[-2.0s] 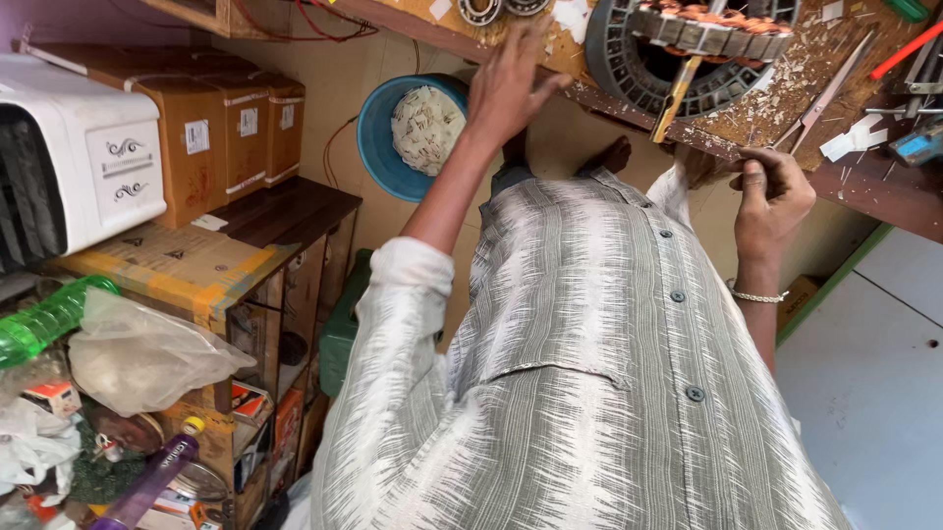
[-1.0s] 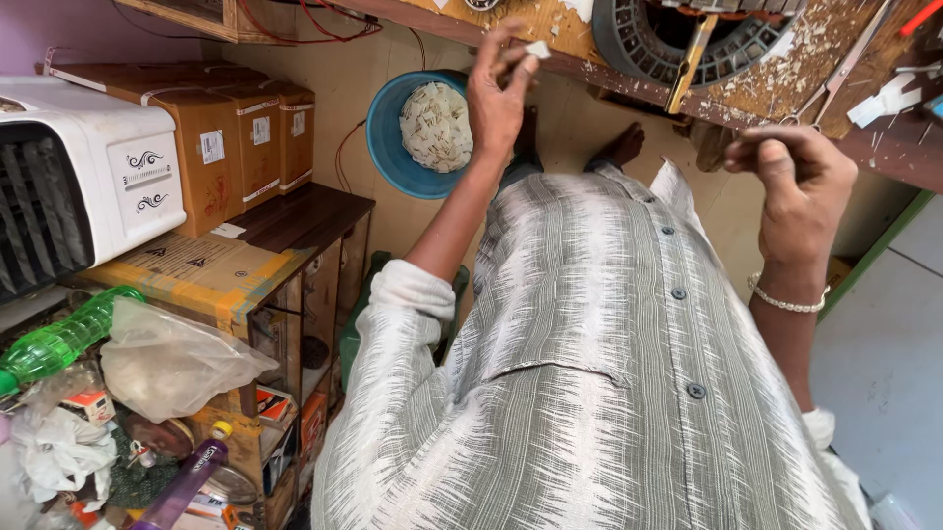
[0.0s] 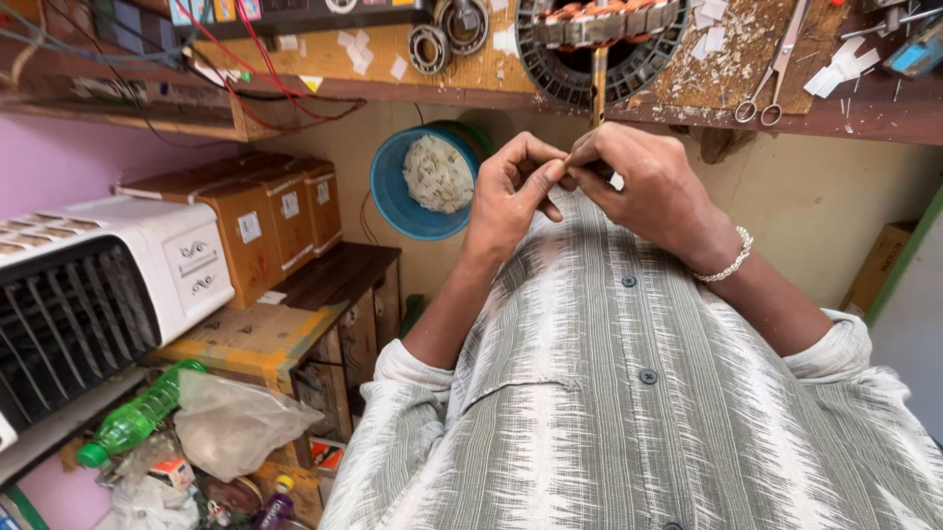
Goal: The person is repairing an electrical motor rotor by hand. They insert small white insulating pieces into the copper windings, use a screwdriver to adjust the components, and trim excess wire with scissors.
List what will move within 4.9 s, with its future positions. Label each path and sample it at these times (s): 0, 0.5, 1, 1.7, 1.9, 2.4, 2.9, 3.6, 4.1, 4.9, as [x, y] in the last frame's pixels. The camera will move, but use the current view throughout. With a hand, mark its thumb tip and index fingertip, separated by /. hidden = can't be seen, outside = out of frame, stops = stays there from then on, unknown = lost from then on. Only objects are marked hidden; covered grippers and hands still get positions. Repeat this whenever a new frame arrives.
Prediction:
small white insulating piece: [567, 162] [573, 146] [591, 143] [599, 163] [594, 170] [593, 154] [598, 157] [617, 144] outside outside
motor rotor with copper windings and shaft: [601, 25] [601, 25] [601, 25] [601, 25] [601, 25] [601, 25] [601, 25] [601, 25] outside outside
left hand: [558, 160]/[564, 159] [559, 150]/[558, 142] [594, 145]/[593, 135] [592, 174]/[593, 163] [586, 177]/[591, 170] [584, 161]/[581, 154] [591, 161]/[586, 154] [611, 157]/[617, 131] [617, 15]/outside [617, 14]/outside
right hand: [573, 172]/[581, 159] [579, 145]/[585, 133] [602, 149]/[608, 136] [603, 170]/[607, 163] [603, 183]/[609, 174] [602, 161]/[607, 145] [600, 164]/[606, 150] [624, 138]/[625, 132] outside outside

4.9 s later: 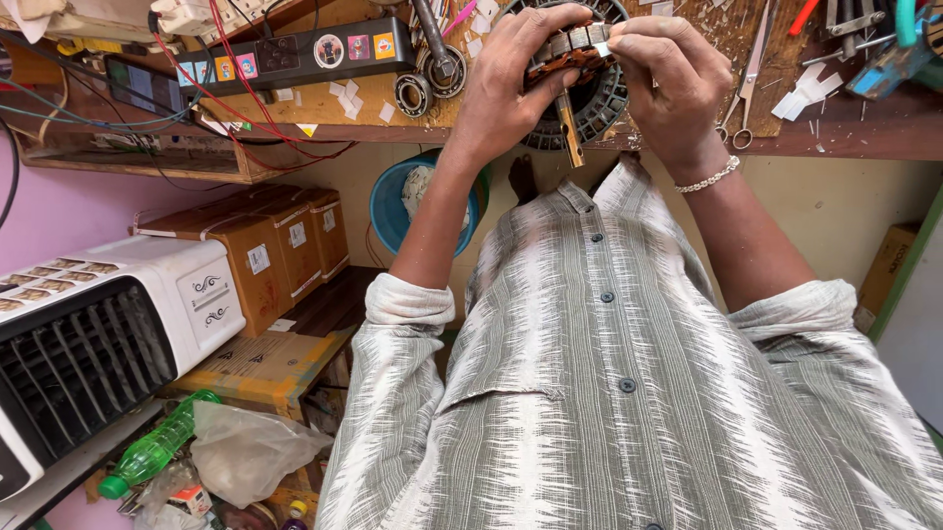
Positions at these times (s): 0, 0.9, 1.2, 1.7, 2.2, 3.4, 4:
small white insulating piece: [603, 49] [576, 57] [569, 62] [566, 69] hidden [561, 110] hidden
motor rotor with copper windings and shaft: [564, 49] [558, 54] [552, 56] [560, 55] [568, 62] [548, 94] [539, 84]
left hand: [574, 75]/[581, 13] [572, 82]/[574, 22] [552, 76]/[564, 28] [555, 78]/[568, 30] [566, 89]/[578, 39] [564, 115]/[536, 73] [558, 107]/[534, 75]
right hand: [623, 40]/[618, 39] [595, 59]/[595, 56] [587, 68]/[593, 59] [589, 72]/[585, 69] [591, 85]/[575, 80] [572, 114]/[568, 72] [568, 104]/[563, 64]

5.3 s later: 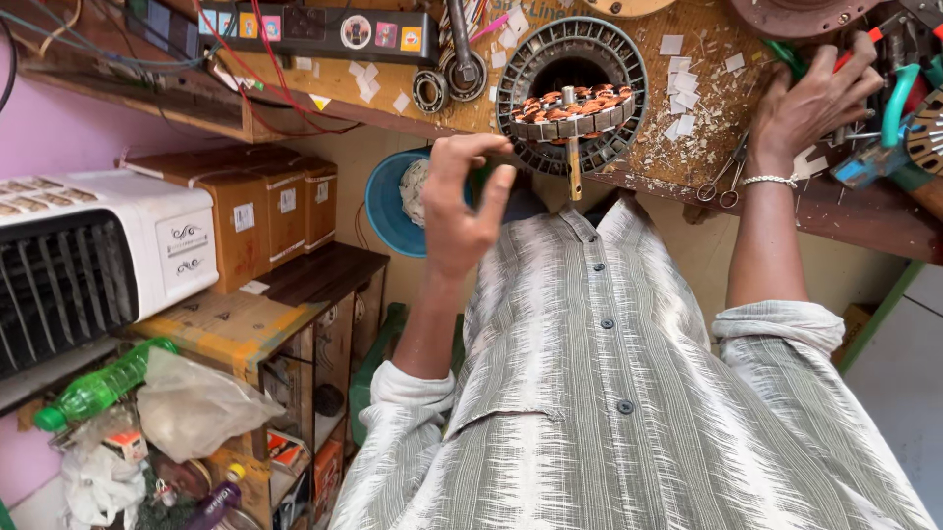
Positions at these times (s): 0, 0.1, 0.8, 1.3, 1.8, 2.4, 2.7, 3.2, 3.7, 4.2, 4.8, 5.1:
motor rotor with copper windings and shaft: [572, 115] [572, 115] [586, 85] [569, 108] [566, 114] [556, 101] [557, 97] [554, 91] [560, 96] [575, 95] [571, 88] [569, 88]
green-handled screwdriver: [787, 57] [788, 55] [853, 136] [784, 52] [507, 29] [581, 17] [586, 27] [574, 47] [580, 51] [721, 34] [694, 97] [691, 85]
left hand: [505, 165]/[494, 137] [537, 162]/[520, 123] [624, 118]/[601, 74] [609, 136]/[587, 92] [589, 151]/[590, 97] [590, 144]/[568, 61] [591, 144]/[574, 62] [590, 138]/[581, 63] [590, 142]/[594, 85] [595, 137]/[594, 70] [594, 114]/[589, 60] [596, 115]/[591, 62]
right hand: [780, 68]/[810, 59] [785, 58]/[814, 61] [910, 170]/[935, 171] [869, 92]/[917, 63] [670, 123]/[755, 62] [663, 120]/[769, 71] [658, 120]/[748, 81] [640, 123]/[705, 79] [623, 95]/[634, 82] [724, 79]/[760, 45] [679, 113]/[716, 83] [669, 103]/[702, 69]

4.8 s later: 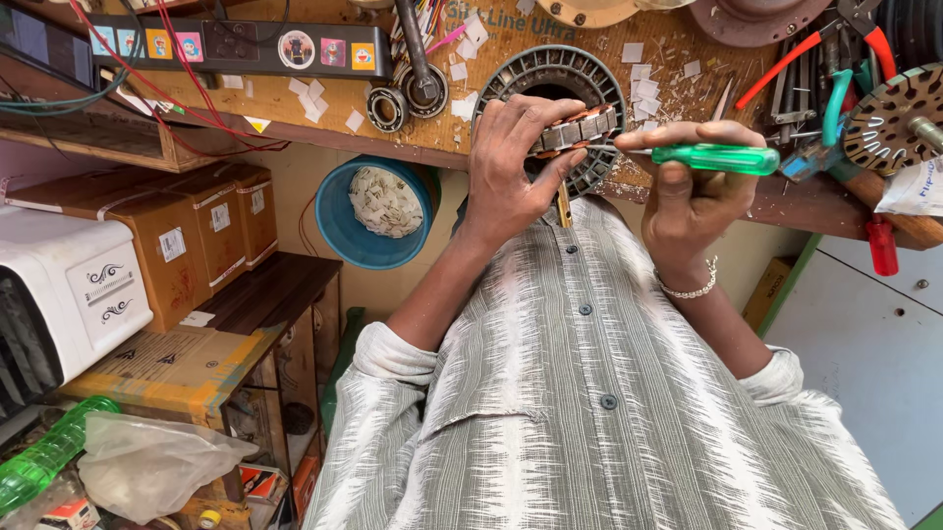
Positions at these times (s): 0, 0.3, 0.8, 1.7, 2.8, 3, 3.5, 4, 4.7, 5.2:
motor rotor with copper windings and shaft: [560, 132] [558, 135] [558, 134] [559, 136] [595, 114] [595, 125] [617, 112] [579, 152] [519, 143] [541, 139]
green-handled screwdriver: [697, 156] [691, 138] [664, 160] [673, 162] [780, 122] [705, 97] [710, 84] stops
left hand: [582, 153]/[577, 105] [584, 155]/[579, 106] [585, 146]/[574, 103] [586, 151]/[568, 106] [593, 150]/[582, 116] [591, 159]/[576, 119] [577, 159]/[604, 126] [521, 229]/[573, 228] [408, 222]/[398, 176] [400, 189]/[422, 165]
right hand: [671, 157]/[703, 127] [661, 148]/[690, 113] [634, 160]/[660, 127] [634, 161]/[648, 134] [772, 122]/[779, 108] [704, 118]/[708, 103] [713, 112]/[702, 105] [613, 141]/[596, 106] [525, 173]/[513, 114] [546, 204]/[518, 124]

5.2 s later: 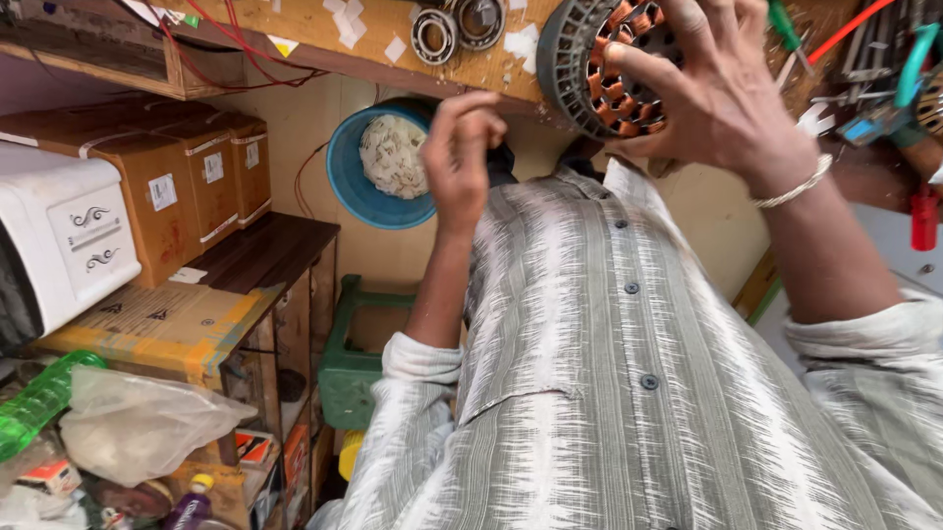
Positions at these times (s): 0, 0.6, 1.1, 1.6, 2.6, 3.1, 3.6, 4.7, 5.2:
motor rotor with copper windings and shaft: [645, 66] [657, 52] [657, 52] [657, 52] [616, 60] [614, 52] [602, 41] [573, 62] [573, 62]
left hand: [468, 125]/[489, 101] [610, 102]/[614, 56] [513, 99]/[488, 71] [509, 139]/[447, 92] [610, 132]/[602, 94] [614, 110]/[610, 100] [604, 117]/[605, 89] [606, 161]/[573, 58] [309, 185]/[376, 136]
right hand: [615, 154]/[607, 53] [873, 82]/[847, 88] [701, 42]/[691, 27] unknown

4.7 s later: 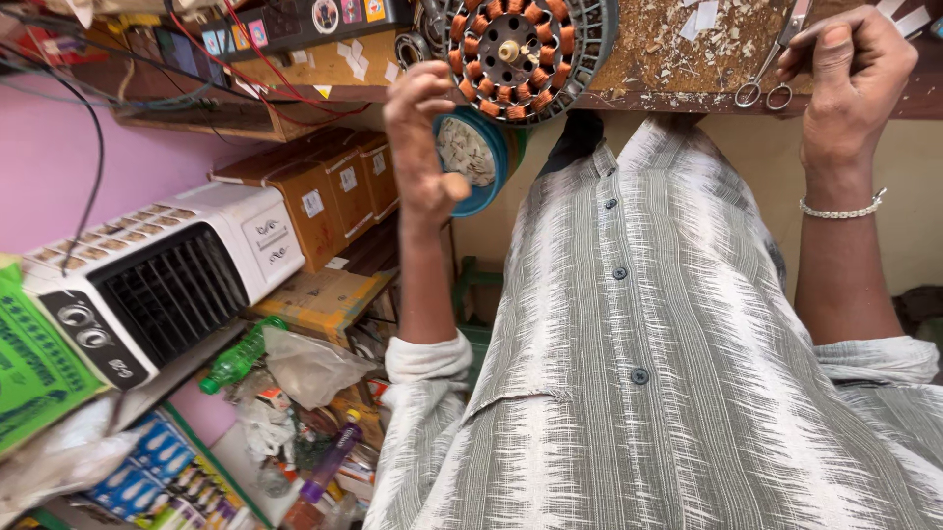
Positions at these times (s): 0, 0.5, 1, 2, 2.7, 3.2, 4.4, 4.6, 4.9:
motor rotor with copper windings and shaft: [510, 52] [510, 52] [529, 72] [517, 20] [542, 4] [542, 4] outside stops
left hand: [463, 177]/[443, 82] [304, 215]/[357, 164] [309, 248]/[355, 194] [527, 61]/[491, 20] [563, 115]/[529, 54] [529, 100]/[533, 104] [505, 42]/outside stops
right hand: [831, 38]/[806, 64] [575, 154]/[578, 87] [568, 148]/[458, 76] [619, 44]/outside [558, 100]/[550, 84] [563, 96]/[571, 76] [602, 3]/[600, 6] [595, 3]/[597, 9] outside/[590, 0]

